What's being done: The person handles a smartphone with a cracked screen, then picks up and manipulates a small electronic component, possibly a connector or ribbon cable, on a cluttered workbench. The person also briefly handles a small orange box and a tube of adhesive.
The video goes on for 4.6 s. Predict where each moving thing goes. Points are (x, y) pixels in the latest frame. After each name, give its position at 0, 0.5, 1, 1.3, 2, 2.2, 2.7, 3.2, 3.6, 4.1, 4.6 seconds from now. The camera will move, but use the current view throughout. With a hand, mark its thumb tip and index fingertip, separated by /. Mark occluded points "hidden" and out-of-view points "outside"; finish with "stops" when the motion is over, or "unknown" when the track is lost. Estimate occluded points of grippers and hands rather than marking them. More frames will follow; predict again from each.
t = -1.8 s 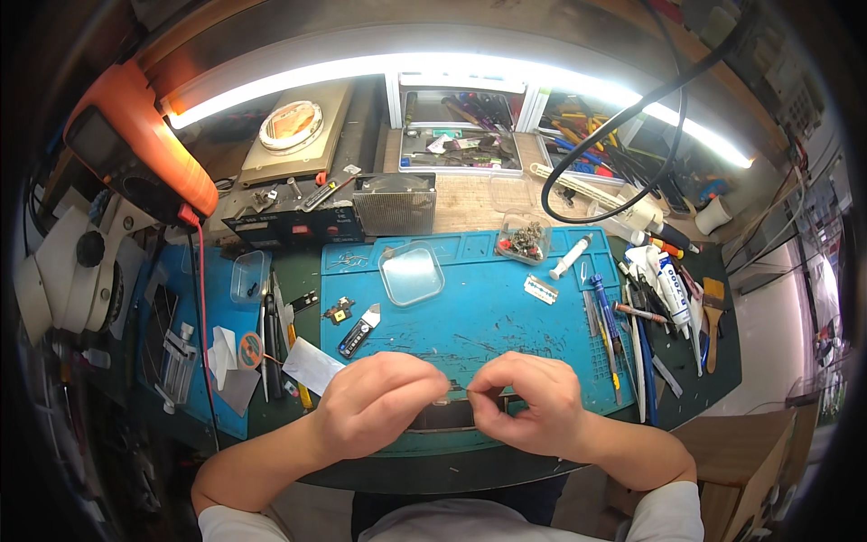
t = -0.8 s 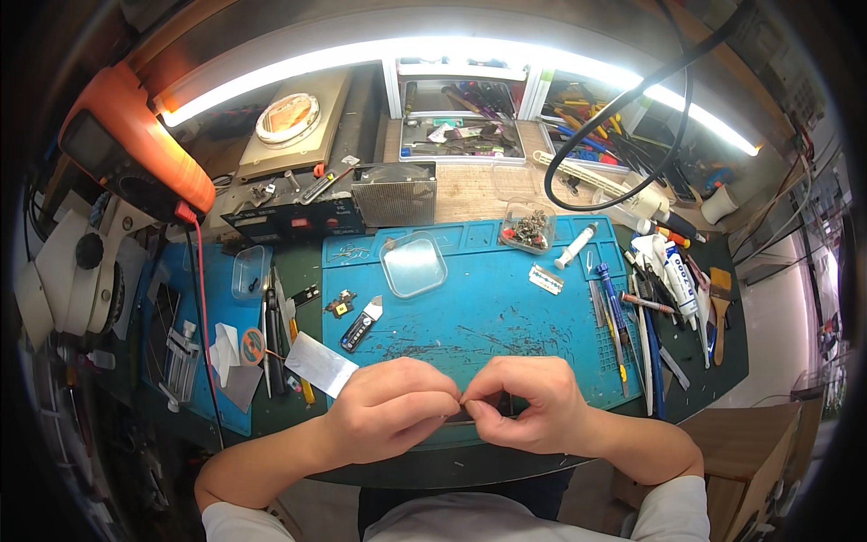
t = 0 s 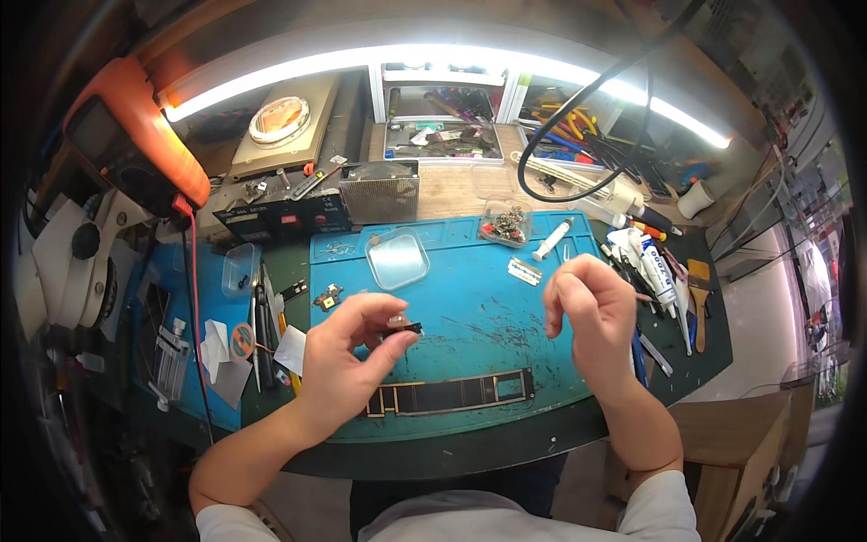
small black component with flex cable: (404, 327) (408, 311) (405, 308) (412, 315) (445, 336) (443, 347) (442, 345) (444, 348) (429, 343) (437, 355) (435, 350)
left hand: (404, 339)/(401, 315) (400, 325)/(402, 299) (394, 317)/(399, 299) (397, 324)/(402, 307) (421, 358)/(428, 333) (419, 360)/(427, 339) (424, 369)/(427, 334) (425, 369)/(430, 325) (412, 353)/(414, 317) stops
right hand: (557, 291)/(553, 305) (684, 426)/(686, 420) (696, 420)/(695, 416) (622, 372)/(622, 346) (451, 345)/(443, 332) (457, 350)/(450, 341) (461, 362)/(456, 349) (461, 365)/(456, 353) (459, 351)/(449, 314) (455, 353)/(439, 314) (455, 349)/(439, 306)

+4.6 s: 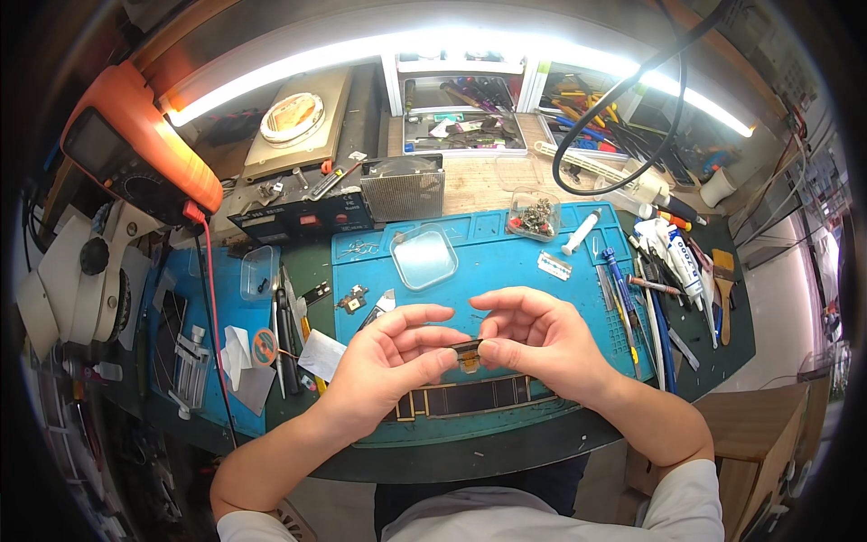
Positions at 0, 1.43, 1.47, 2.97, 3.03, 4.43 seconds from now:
small black component with flex cable: (467, 351) (488, 305) (487, 306) (473, 337) (473, 337) (545, 226)
long black frame with yellow edges: (470, 397) (470, 397) (470, 397) (470, 397) (470, 397) (464, 354)
left hand: (448, 356)/(446, 314) (433, 335)/(438, 302) (433, 334)/(438, 302) (359, 298)/(392, 309) (354, 294)/(391, 305) (442, 384)/(447, 363)
right hand: (488, 350)/(471, 305) (510, 303)/(508, 278) (508, 307)/(507, 281) (493, 325)/(493, 302) (484, 343)/(486, 317) (555, 230)/(547, 212)

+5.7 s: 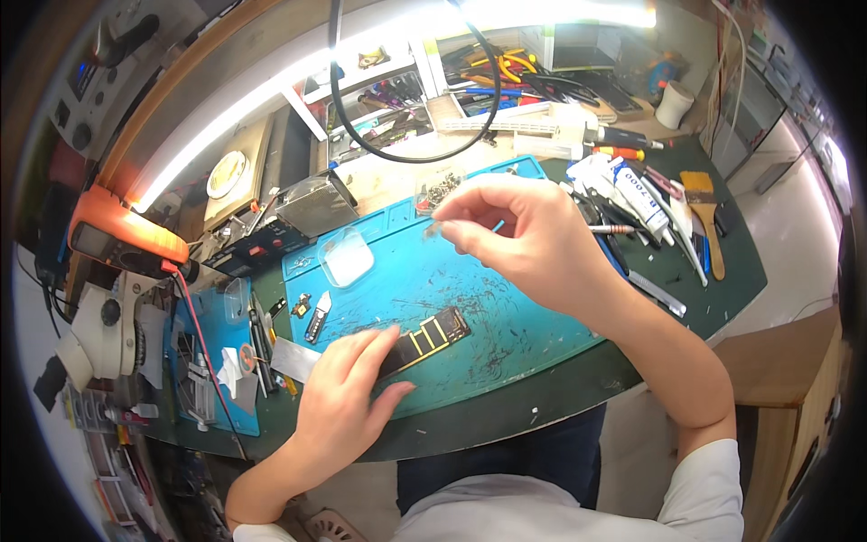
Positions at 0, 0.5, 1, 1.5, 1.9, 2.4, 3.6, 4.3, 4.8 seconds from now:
small black component with flex cable: (436, 228) (479, 288) (482, 279) stops
long black frame with yellow edges: (398, 354) (427, 352) (443, 357) stops
left hand: (403, 386)/(395, 338) (426, 378)/(434, 332) (430, 376)/(438, 346) (441, 381)/(443, 357) (445, 380)/(425, 373) (425, 362)/(434, 342) (469, 411)/(477, 394) (400, 383)/(394, 369) (267, 381)/(265, 370)
right hand: (455, 228)/(447, 223) (493, 282)/(491, 267) (620, 210)/(620, 207) (599, 329)/(600, 314) (672, 310)/(674, 292) (677, 299)/(681, 284) (651, 292)/(657, 280) (693, 277)/(694, 300) (646, 325)/(651, 307)

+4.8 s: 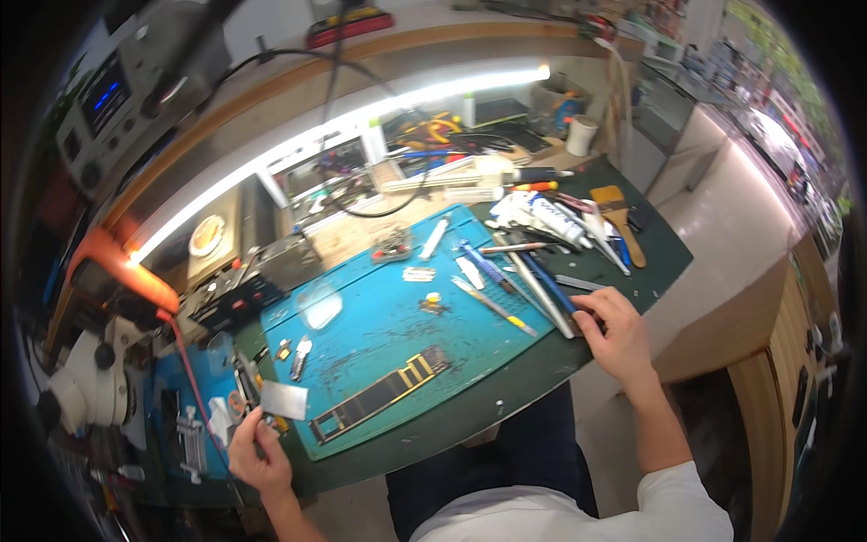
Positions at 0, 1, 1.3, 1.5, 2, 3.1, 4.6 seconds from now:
long blue-handled tool: (554, 291) (550, 272) (555, 275) (554, 278) (557, 280) (556, 280) (561, 267)
left hand: (258, 423)/(256, 412) (245, 419)/(241, 406) (239, 419)/(234, 405) (242, 424)/(239, 424) (237, 426)/(232, 420) (231, 433)/(203, 412) (320, 477)/(309, 457)
right hand: (579, 316)/(579, 301) (583, 292)/(587, 286) (586, 296)/(586, 290) (589, 292)/(587, 286) (592, 291)/(592, 287) (585, 298)/(587, 286) (603, 278)/(599, 270)

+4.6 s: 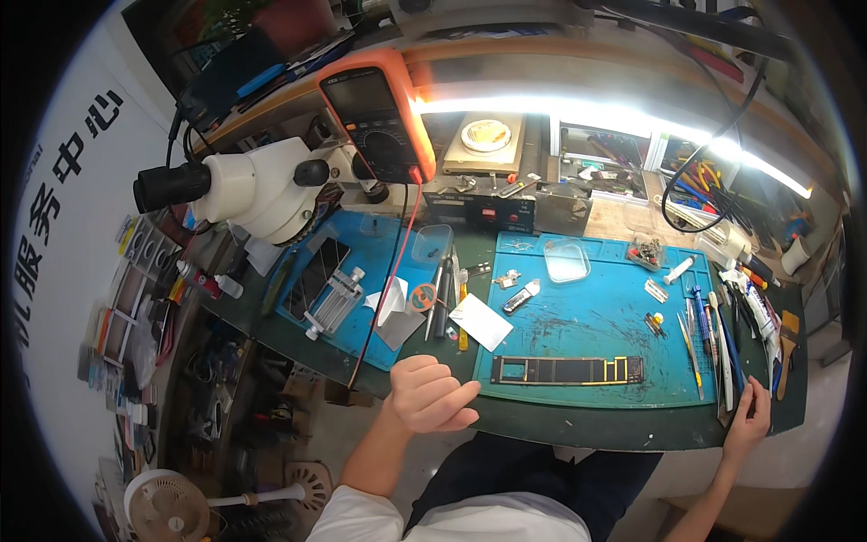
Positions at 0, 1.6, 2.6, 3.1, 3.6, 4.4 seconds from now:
black smartphone with rubber bands: (316, 276) (316, 276) (316, 276) (316, 276) (316, 276) (303, 299)
silver metal circuit board holder: (335, 304) (333, 302) (370, 296) stops
left hand: (483, 413)/(475, 387) (345, 330)/(327, 313) (382, 325)/(343, 300) (365, 329)/(338, 307) (336, 308)/(288, 270) (309, 335)/(275, 283)

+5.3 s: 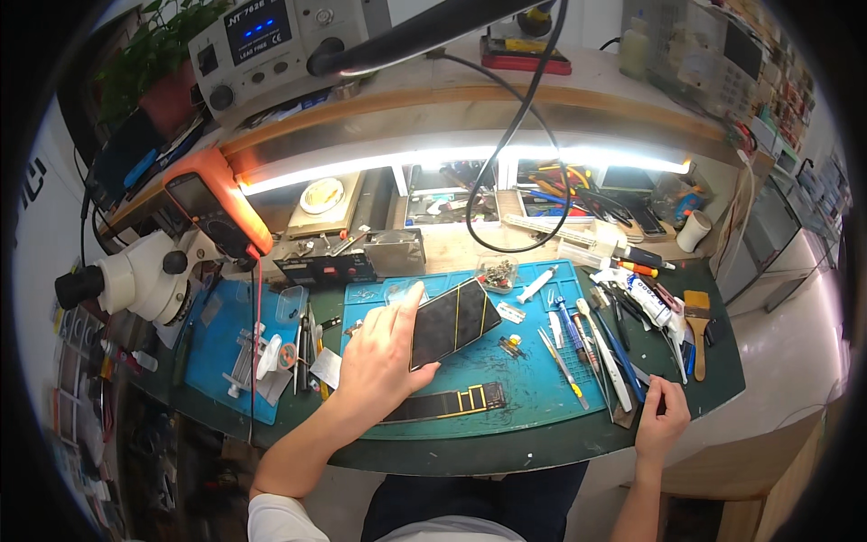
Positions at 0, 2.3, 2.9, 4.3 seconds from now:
black smartphone with rubber bands: (440, 325) (438, 324) (427, 300) (219, 356)
left hand: (432, 365)/(420, 284) (425, 369)/(408, 292) (404, 345)/(392, 281) (233, 382)/(190, 351)
right hand: (659, 384)/(655, 381) (660, 385)/(657, 383) (660, 385)/(656, 382) (672, 371)/(672, 364)

